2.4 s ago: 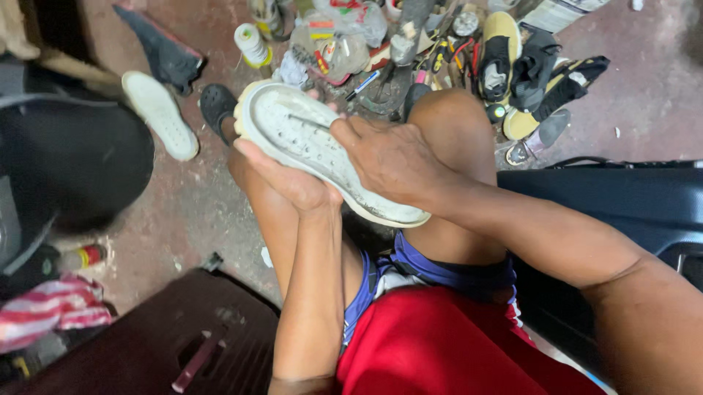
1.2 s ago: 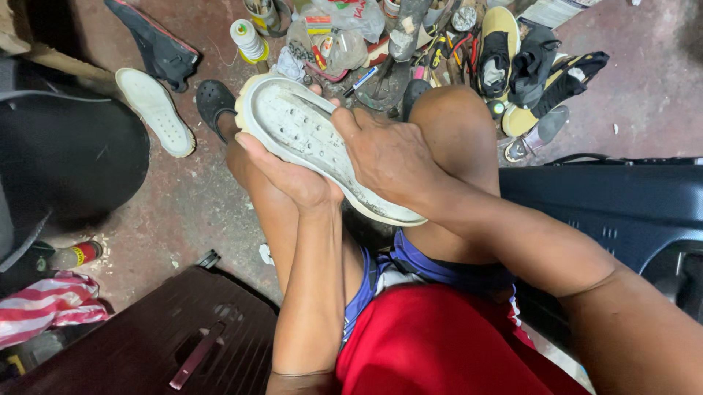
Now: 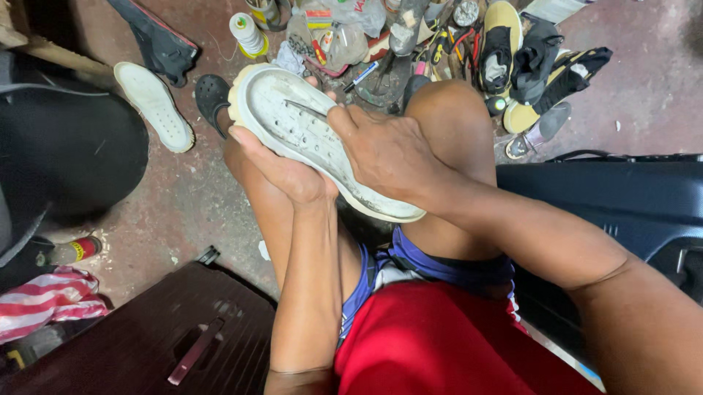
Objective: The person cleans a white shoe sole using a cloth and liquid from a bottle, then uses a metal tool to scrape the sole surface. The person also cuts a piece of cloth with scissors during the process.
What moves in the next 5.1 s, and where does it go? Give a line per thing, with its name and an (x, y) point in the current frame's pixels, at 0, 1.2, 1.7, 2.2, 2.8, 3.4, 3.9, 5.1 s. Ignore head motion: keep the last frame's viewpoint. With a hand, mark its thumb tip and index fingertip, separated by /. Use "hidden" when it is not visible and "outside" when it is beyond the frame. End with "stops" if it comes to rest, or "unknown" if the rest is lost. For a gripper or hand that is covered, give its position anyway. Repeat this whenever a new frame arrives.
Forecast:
thin metal scraping tool: (323, 115) (343, 97) (328, 124) (317, 106) (312, 97) (314, 97) (318, 105) (374, 107)
left hand: (231, 136)/(276, 80) (241, 129)/(283, 82) (232, 139)/(267, 78) (223, 139)/(262, 82) (230, 140)/(263, 84) (231, 139)/(267, 85) (236, 147)/(269, 95) (215, 147)/(255, 80)
right hand: (340, 140)/(343, 123) (355, 121)/(357, 111) (347, 142)/(345, 124) (333, 126)/(334, 119) (333, 118)/(331, 110) (334, 123)/(333, 113) (335, 128)/(334, 113) (361, 124)/(374, 112)

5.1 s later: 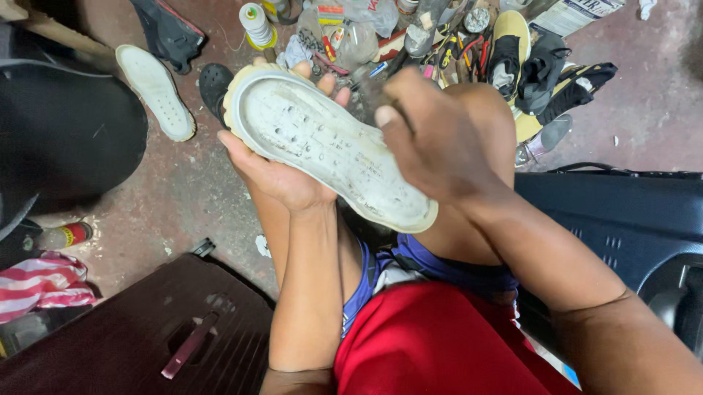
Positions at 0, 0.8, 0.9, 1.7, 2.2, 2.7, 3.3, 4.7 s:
white shoe sole: (330, 148) (375, 200) (379, 214) (364, 220) stops
thin metal scraping tool: (387, 101) (397, 145) (381, 148) (352, 157) stops
left hand: (220, 138)/(264, 68) (325, 156)/(312, 146) (321, 166)/(311, 148) (295, 179)/(285, 169) (292, 186)/(293, 175) (285, 187)/(285, 186) (278, 193)/(282, 189) (273, 185)/(265, 189)
right hand: (373, 118)/(386, 106) (373, 176)/(379, 159) (365, 185)/(370, 171) (343, 194)/(345, 182) (341, 189)/(343, 177) (343, 191)/(342, 178) (342, 192)/(341, 178) (345, 195)/(346, 182)

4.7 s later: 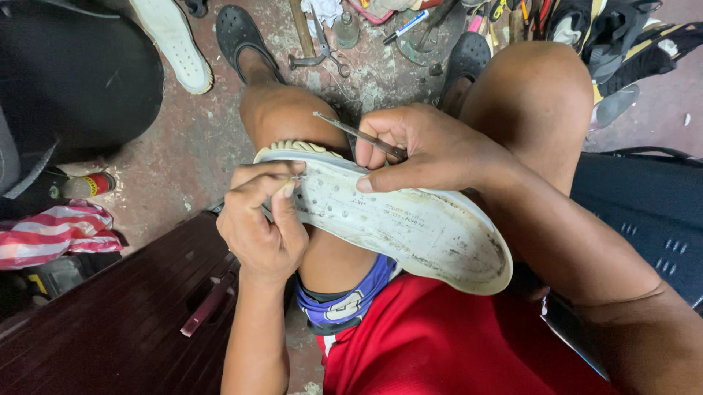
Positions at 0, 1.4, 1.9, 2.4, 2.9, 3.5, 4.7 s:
white shoe sole: (382, 217) (385, 234) (374, 242) (363, 240) (351, 224) (342, 212) (343, 205)
thin metal scraping tool: (376, 142) (374, 156) (349, 154) (350, 144) (360, 137) (357, 135) (360, 126)
left hand: (285, 175)/(276, 180) (296, 180)/(275, 190) (315, 180)/(301, 191) (305, 181)/(287, 201) (205, 216)/(208, 211) (326, 186)/(319, 171) (237, 202)/(246, 202)
right hand: (366, 188)/(369, 172) (361, 206)/(360, 179) (336, 178)/(322, 140) (340, 170)/(319, 136) (345, 161)/(324, 128) (333, 160)/(321, 127) (339, 151)/(327, 124)

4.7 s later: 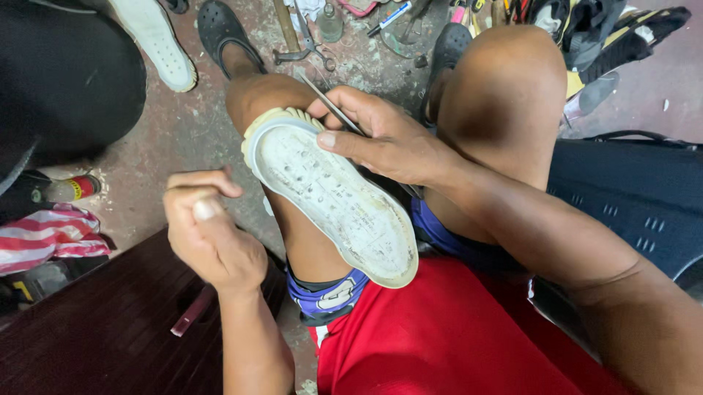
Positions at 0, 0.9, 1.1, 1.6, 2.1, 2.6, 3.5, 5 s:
white shoe sole: (330, 197) (289, 187) (298, 187) (304, 188) (308, 183) (303, 183) (306, 181) (313, 182)
thin metal scraping tool: (346, 120) (302, 205) (288, 188) hidden hidden hidden hidden hidden
left hand: (223, 190)/(232, 191) (184, 178)/(196, 138) (181, 181)/(198, 141) (184, 179)/(200, 140) (187, 178)/(203, 141) (189, 177)/(201, 141) (195, 186)/(209, 149) (201, 181)/(218, 144)
right hand: (325, 144)/(314, 118) (322, 213)/(305, 188) (304, 205)/(288, 178) (314, 221)/(267, 192) (322, 224)/(259, 194) (322, 211)/(268, 185) (313, 217)/(257, 200) (345, 223)/(289, 194)

